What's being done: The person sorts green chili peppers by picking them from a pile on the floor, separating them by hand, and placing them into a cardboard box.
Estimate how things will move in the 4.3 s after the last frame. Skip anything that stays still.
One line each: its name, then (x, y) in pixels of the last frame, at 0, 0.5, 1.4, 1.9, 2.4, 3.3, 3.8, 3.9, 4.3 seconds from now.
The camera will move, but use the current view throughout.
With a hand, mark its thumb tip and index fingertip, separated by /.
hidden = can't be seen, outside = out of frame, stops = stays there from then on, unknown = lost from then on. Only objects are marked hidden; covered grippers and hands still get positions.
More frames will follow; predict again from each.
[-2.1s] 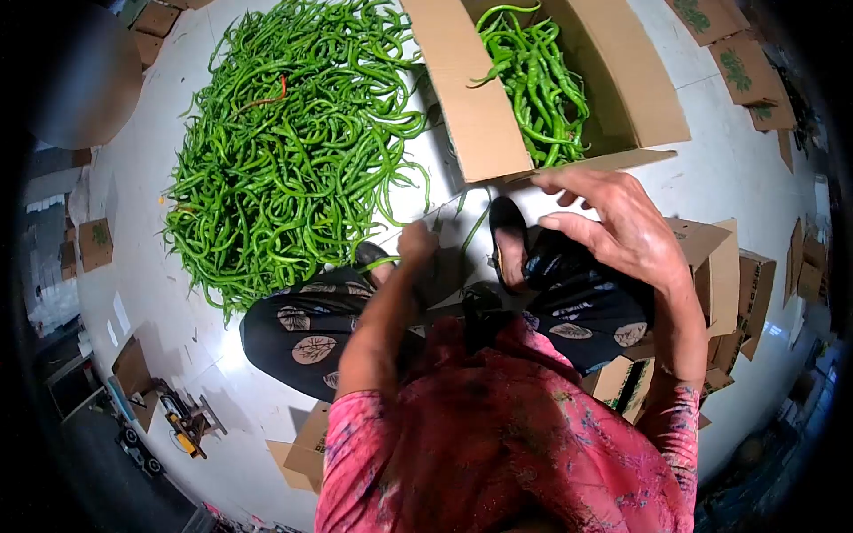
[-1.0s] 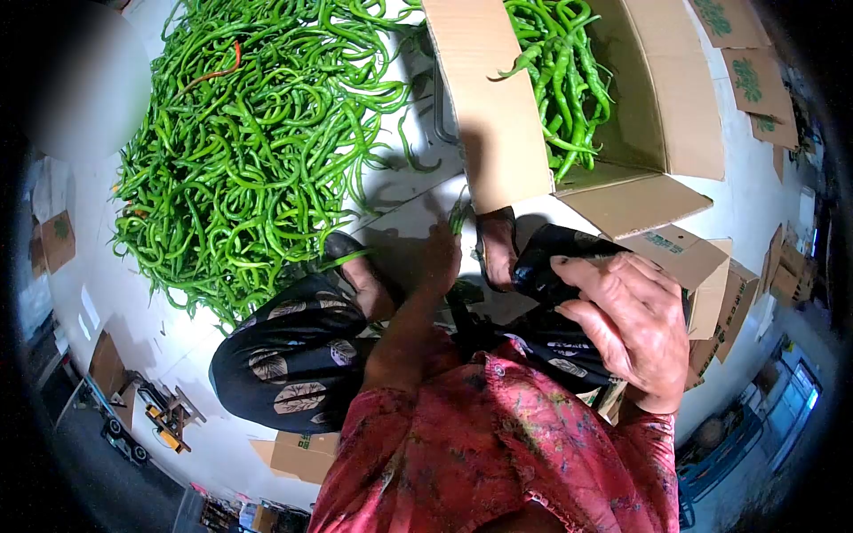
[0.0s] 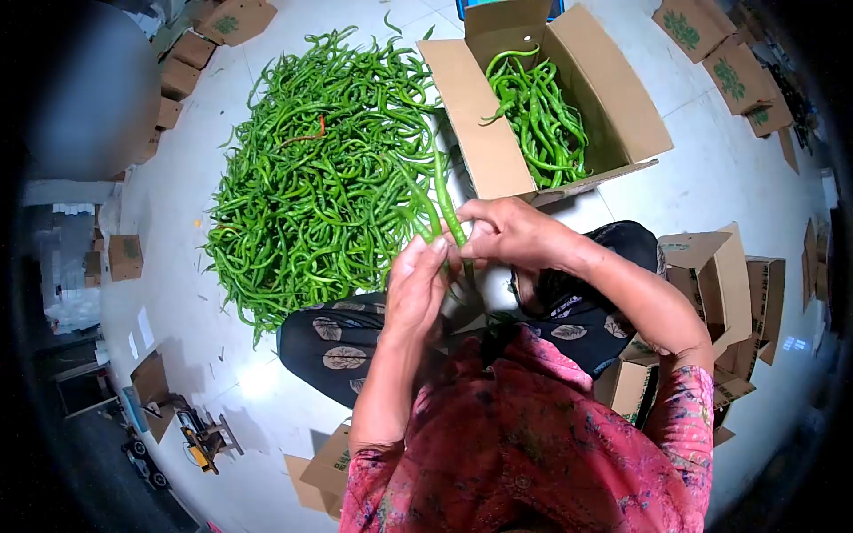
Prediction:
long green chili pepper: (448, 211) (494, 191) (518, 134) (379, 183) (241, 362) hidden hidden hidden hidden
left hand: (443, 241)/(452, 219) (436, 231)/(444, 205) (490, 132)/(493, 131) (376, 172)/(393, 151) (271, 328)/(273, 321) (334, 345)/(316, 340) (312, 290)/(299, 276) (308, 289)/(297, 276) (309, 281)/(298, 265)
right hand: (467, 251)/(456, 238) (474, 208)/(466, 213) (494, 175)/(494, 173) (606, 178)/(594, 185) (596, 249)/(588, 251) (607, 265)/(601, 268) (608, 272)/(601, 275) stops

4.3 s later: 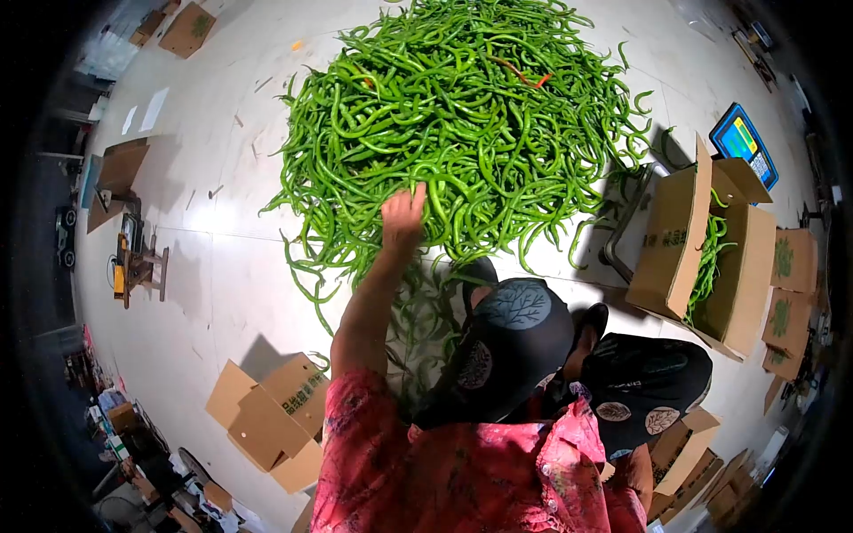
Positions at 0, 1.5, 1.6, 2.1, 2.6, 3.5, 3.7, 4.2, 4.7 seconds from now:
bunch of green chili peppers: (416, 197) (641, 169) (651, 173) (669, 210) (672, 222) (661, 192) (632, 177) (627, 189) (650, 220)
bunch of curly green chili peppers: hidden hidden hidden hidden hidden (764, 266) (773, 274) (728, 261) (758, 297)
left hand: (415, 208)/(422, 184) (658, 144)/(658, 143) (676, 165)/(668, 145) (688, 238)/(668, 175) (675, 194)/(654, 153) (603, 102)/(592, 74) (607, 97)/(602, 72) (614, 100)/(631, 90) (659, 171)/(663, 148)
right hand: (643, 395)/(636, 392) (685, 252)/(666, 234) (684, 243)/(672, 235) (683, 215)/(684, 195) (698, 199)/(672, 185) (737, 229)/(720, 193) (756, 236)/(738, 199) (743, 265)/(757, 257) (633, 292)/(642, 215)

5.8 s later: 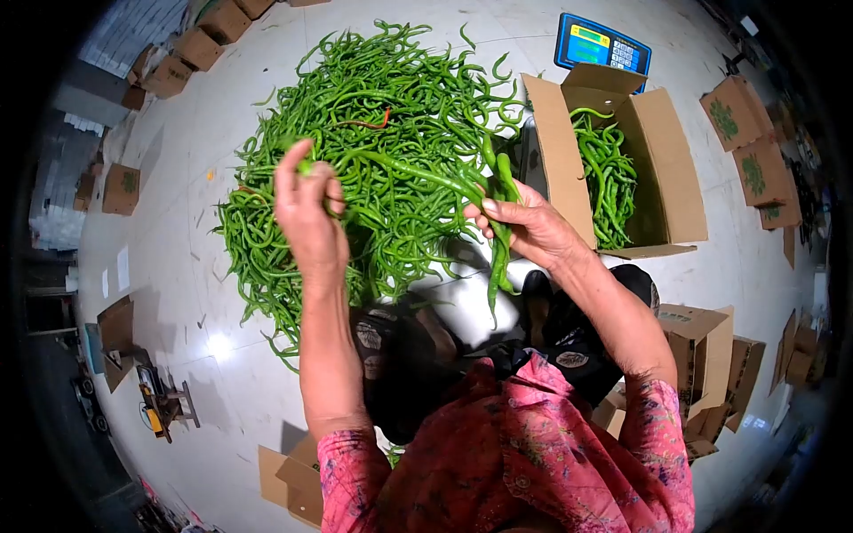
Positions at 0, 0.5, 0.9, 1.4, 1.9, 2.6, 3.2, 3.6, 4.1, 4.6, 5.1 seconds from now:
bunch of green chili peppers: (490, 207) (480, 203) (509, 199) (511, 201) (522, 192) (565, 180) (617, 178) (598, 153) hidden hidden hidden
left hand: (323, 170)/(313, 143) (399, 167)/(410, 162) (487, 230)/(480, 203) (466, 215)/(482, 184) (500, 235)/(516, 207) (278, 270)/(281, 272) (394, 431)/(392, 429) (416, 443)/(415, 441) (309, 322)/(296, 306) (277, 239)/(269, 211) (280, 233)/(273, 197)
right hand: (489, 203)/(475, 183) (491, 190)/(472, 191) (506, 175)/(492, 176) (496, 183)/(493, 192) (509, 190)/(504, 191) (584, 143)/(562, 133) (626, 158)/(636, 155) (597, 173)/(604, 144) (604, 152)/(610, 136) (473, 263)/(469, 247) (447, 284)/(442, 268)

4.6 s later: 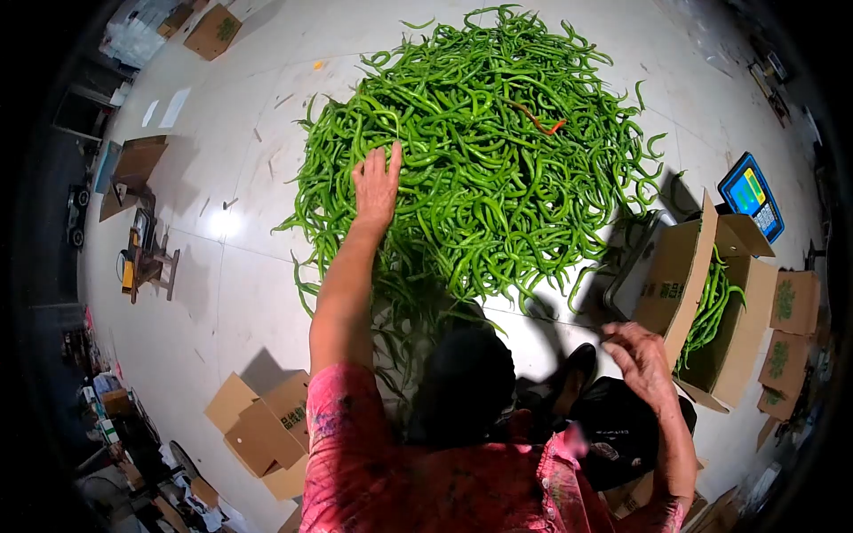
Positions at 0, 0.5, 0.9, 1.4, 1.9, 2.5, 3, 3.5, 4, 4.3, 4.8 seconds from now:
bunch of green chili peppers: hidden (393, 148) (431, 164) (508, 189) (669, 275) (669, 297) (667, 290) (664, 291) (672, 299) (678, 304) (679, 307)
left hand: (383, 178)/(396, 145) (389, 173)/(410, 133) (418, 178)/(422, 138) (516, 186)/(525, 155) (679, 288)/(673, 251) (679, 298)/(671, 269) (667, 283)/(654, 252) (646, 328)/(667, 278) (660, 308)/(663, 255) (670, 302)/(667, 261) (675, 297)/(665, 259)
right hand: (609, 349)/(611, 331) (579, 357)/(578, 336) (584, 359)/(580, 336) (616, 347)/(610, 328) (659, 357)/(664, 287) (683, 303)/(677, 281) (691, 309)/(682, 299) (654, 322)/(664, 279) (691, 306)/(679, 286) (693, 313)/(679, 286) (679, 325)/(670, 300)

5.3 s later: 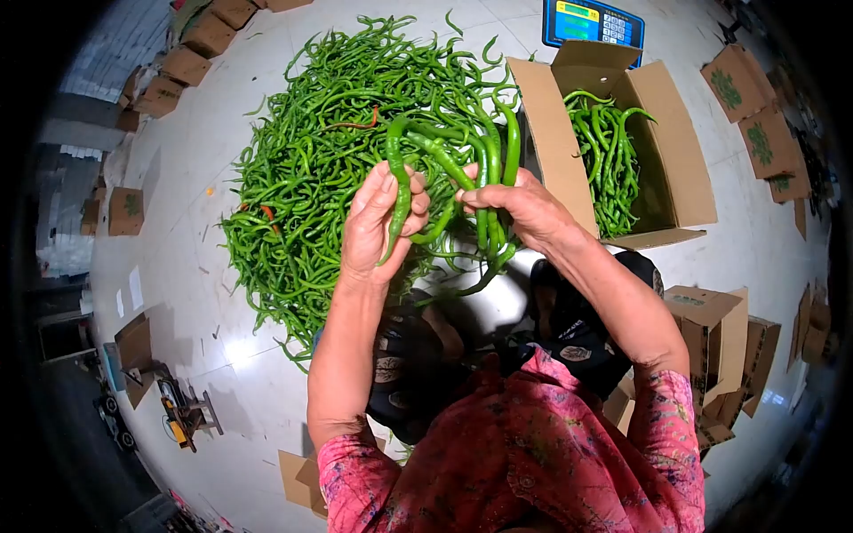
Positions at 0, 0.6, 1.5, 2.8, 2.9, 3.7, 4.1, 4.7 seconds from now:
bunch of green chili peppers: (467, 184) (484, 184) (491, 181) (477, 181) (484, 176) (501, 158) (508, 157) (583, 132)
left hand: (388, 178)/(405, 167) (314, 172)/(341, 177) (381, 193)/(419, 207) (330, 168)/(343, 134) (366, 174)/(372, 144) (460, 203)/(455, 180) (464, 209)/(462, 193) (428, 189)/(437, 179)
right hand: (471, 196)/(464, 181) (489, 170)/(486, 166) (468, 190)/(453, 160) (471, 192)/(455, 165) (477, 184)/(462, 162) (490, 168)/(476, 141) (500, 157)/(484, 142) (598, 104)/(563, 83)

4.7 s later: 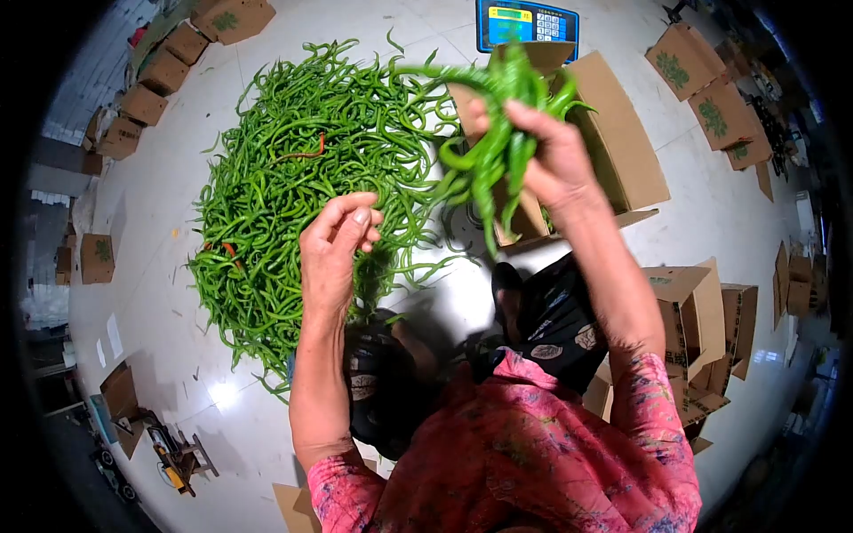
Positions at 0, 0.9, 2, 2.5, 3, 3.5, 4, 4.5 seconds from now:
bunch of green chili peppers: (501, 133) (516, 167) hidden hidden hidden hidden hidden hidden
bunch of green chili peppers: hidden hidden (329, 267) (331, 265) (317, 238) (265, 226) (308, 234) (359, 244)
left hand: (363, 210)/(371, 200) (327, 297)/(327, 290) (351, 280)/(336, 261) (360, 268)/(332, 253) (331, 267)/(322, 246) (251, 224)/(244, 212) (270, 214)/(269, 198) (329, 214)/(335, 198)
right hand: (514, 103)/(481, 89) (488, 276)/(476, 248) (445, 318)/(430, 302) (460, 319)/(446, 309) (445, 299)/(424, 286) (435, 282)/(436, 267) (408, 237)/(405, 222) (389, 274)/(370, 199)

